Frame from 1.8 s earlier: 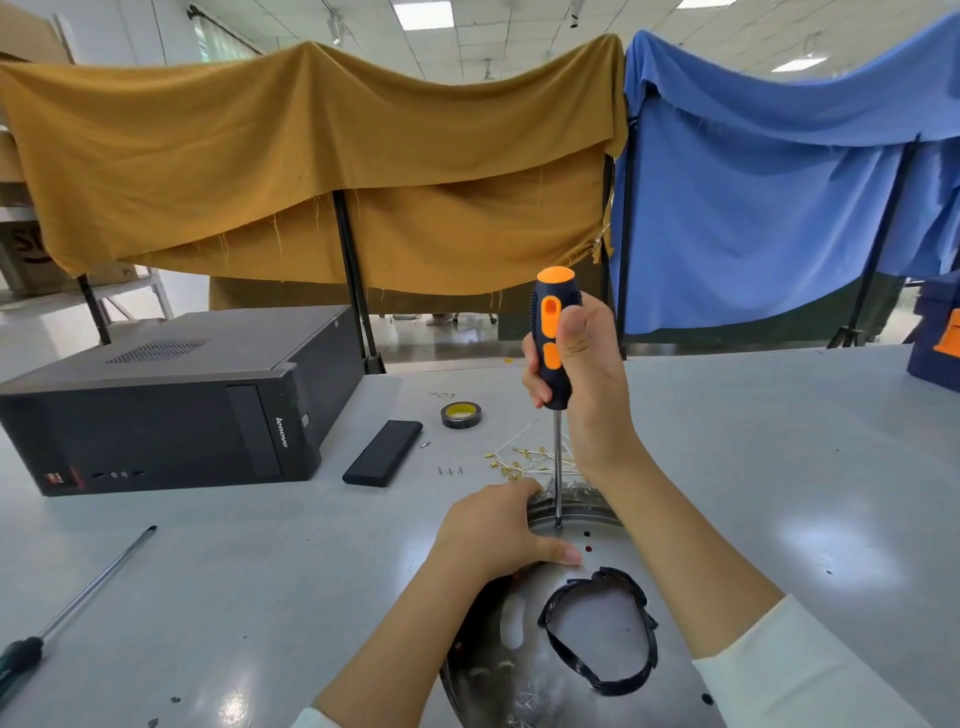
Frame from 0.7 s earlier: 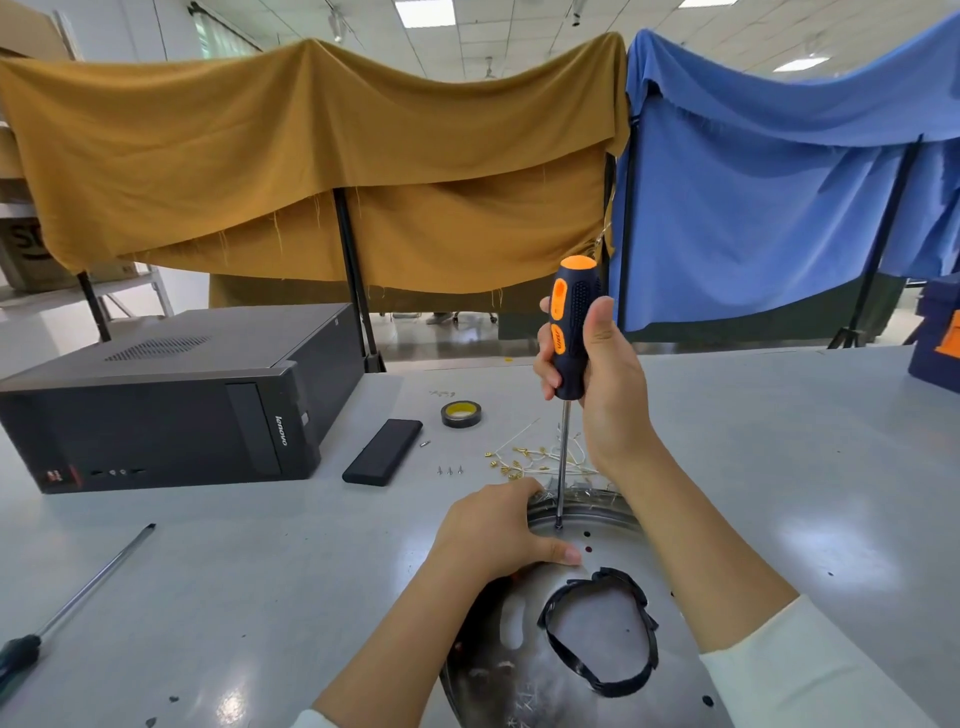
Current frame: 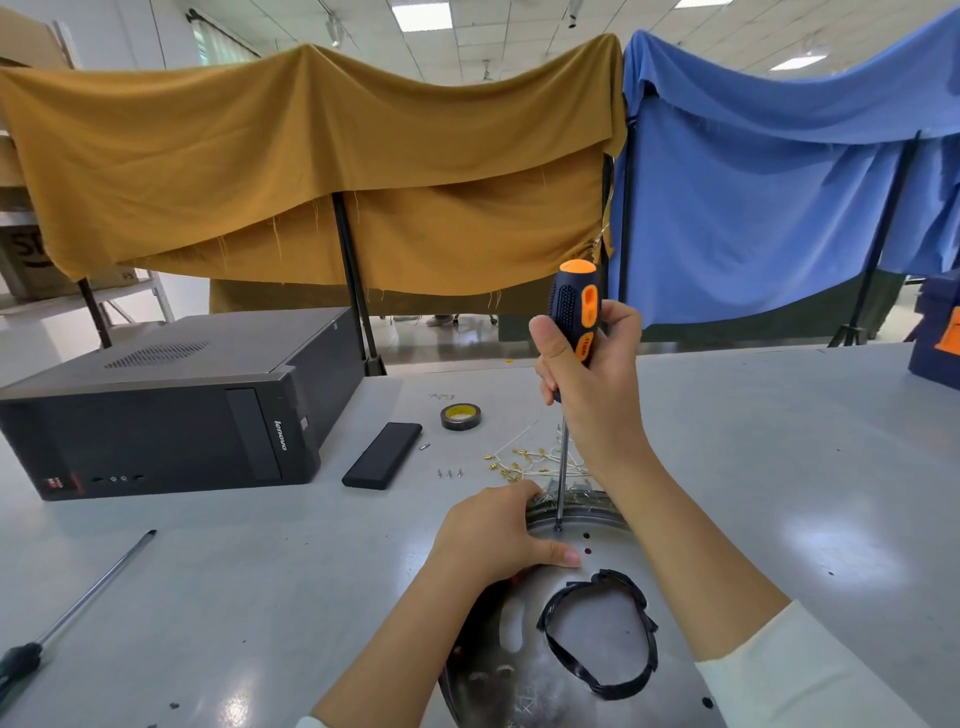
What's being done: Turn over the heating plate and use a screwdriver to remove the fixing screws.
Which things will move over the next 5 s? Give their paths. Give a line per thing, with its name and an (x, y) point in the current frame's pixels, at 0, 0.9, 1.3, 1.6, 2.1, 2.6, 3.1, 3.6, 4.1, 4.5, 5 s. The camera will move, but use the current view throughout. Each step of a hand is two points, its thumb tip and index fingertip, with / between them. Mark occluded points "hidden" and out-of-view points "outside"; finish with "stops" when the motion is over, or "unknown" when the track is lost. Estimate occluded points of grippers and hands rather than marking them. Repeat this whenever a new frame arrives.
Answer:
navy and orange screwdriver: (567, 390) (568, 389) (577, 385) (561, 387) (567, 383) (569, 382) (572, 381) (570, 381) (567, 380) (578, 379) (590, 368)
left hand: (585, 554)/(539, 506) (585, 555)/(538, 504) (586, 555)/(540, 503) (584, 553)/(540, 499) (584, 553)/(539, 497) (585, 554)/(538, 504) (585, 553)/(535, 504) (585, 554)/(536, 506) (588, 555)/(556, 481) (578, 535)/(554, 499) (562, 518)/(543, 520)
right hand: (539, 312)/(571, 313) (548, 310)/(567, 309) (600, 302)/(560, 305) (554, 324)/(549, 323) (577, 317)/(544, 318) (591, 314)/(547, 320) (593, 311)/(559, 321) (553, 324)/(563, 323) (559, 329)/(555, 328) (570, 325)/(565, 332) (608, 311)/(567, 311)

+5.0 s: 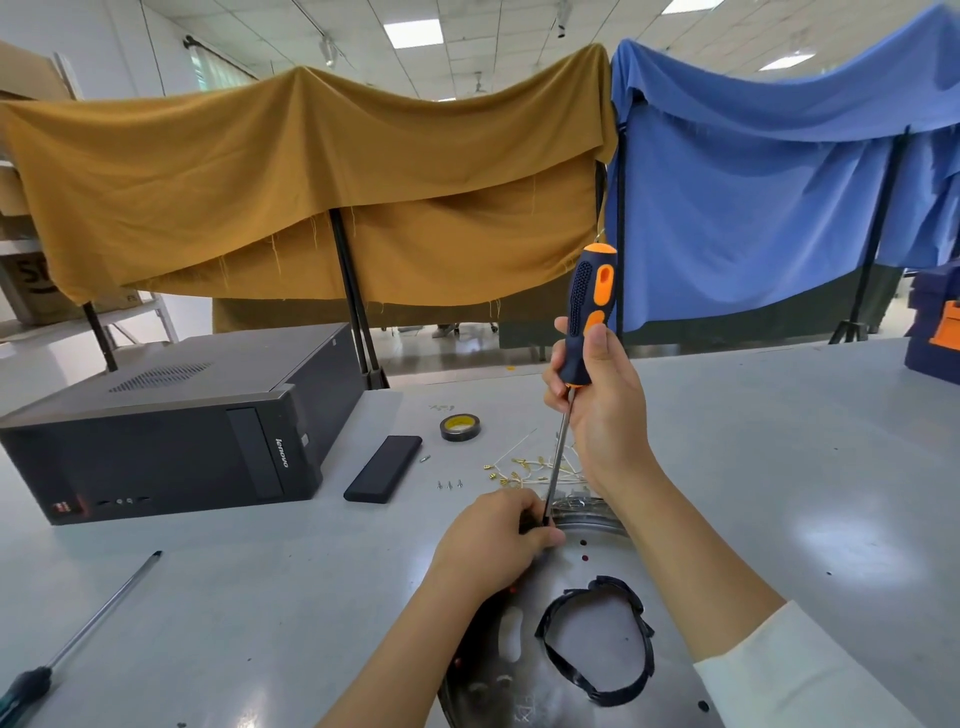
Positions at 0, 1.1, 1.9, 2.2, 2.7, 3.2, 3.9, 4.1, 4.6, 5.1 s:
navy and orange screwdriver: (574, 380) (573, 439) (555, 481) (570, 449) (723, 499) (725, 520) (743, 524) stops
round metal heating plate: (595, 645) (595, 645) (595, 645) (595, 645) (600, 648) (605, 648) (640, 515) (644, 521) (671, 628) (657, 633)
red plastic base ring: hidden outside outside outside outside outside (604, 688) (568, 680) (303, 690) (364, 655)
small fixing screw: (545, 525) hidden hidden (429, 487) stops
left hand: (558, 527)/(539, 529) (426, 468)/(432, 473) (425, 481)/(430, 483) (426, 474)/(424, 444) (483, 500)/(492, 505) (484, 528)/(496, 527) (476, 583)/(475, 548) (441, 599)/(459, 545) (268, 586)/(313, 544) (329, 549)/(351, 509)
right hand: (591, 323)/(552, 324) (557, 479)/(542, 452) (553, 549)/(532, 502) (537, 526)/(543, 448) (714, 497)/(694, 479) (724, 538)/(716, 519) (738, 497)/(756, 524) (745, 503)/(763, 531) (766, 556)/(782, 584) (750, 564)/(756, 563)

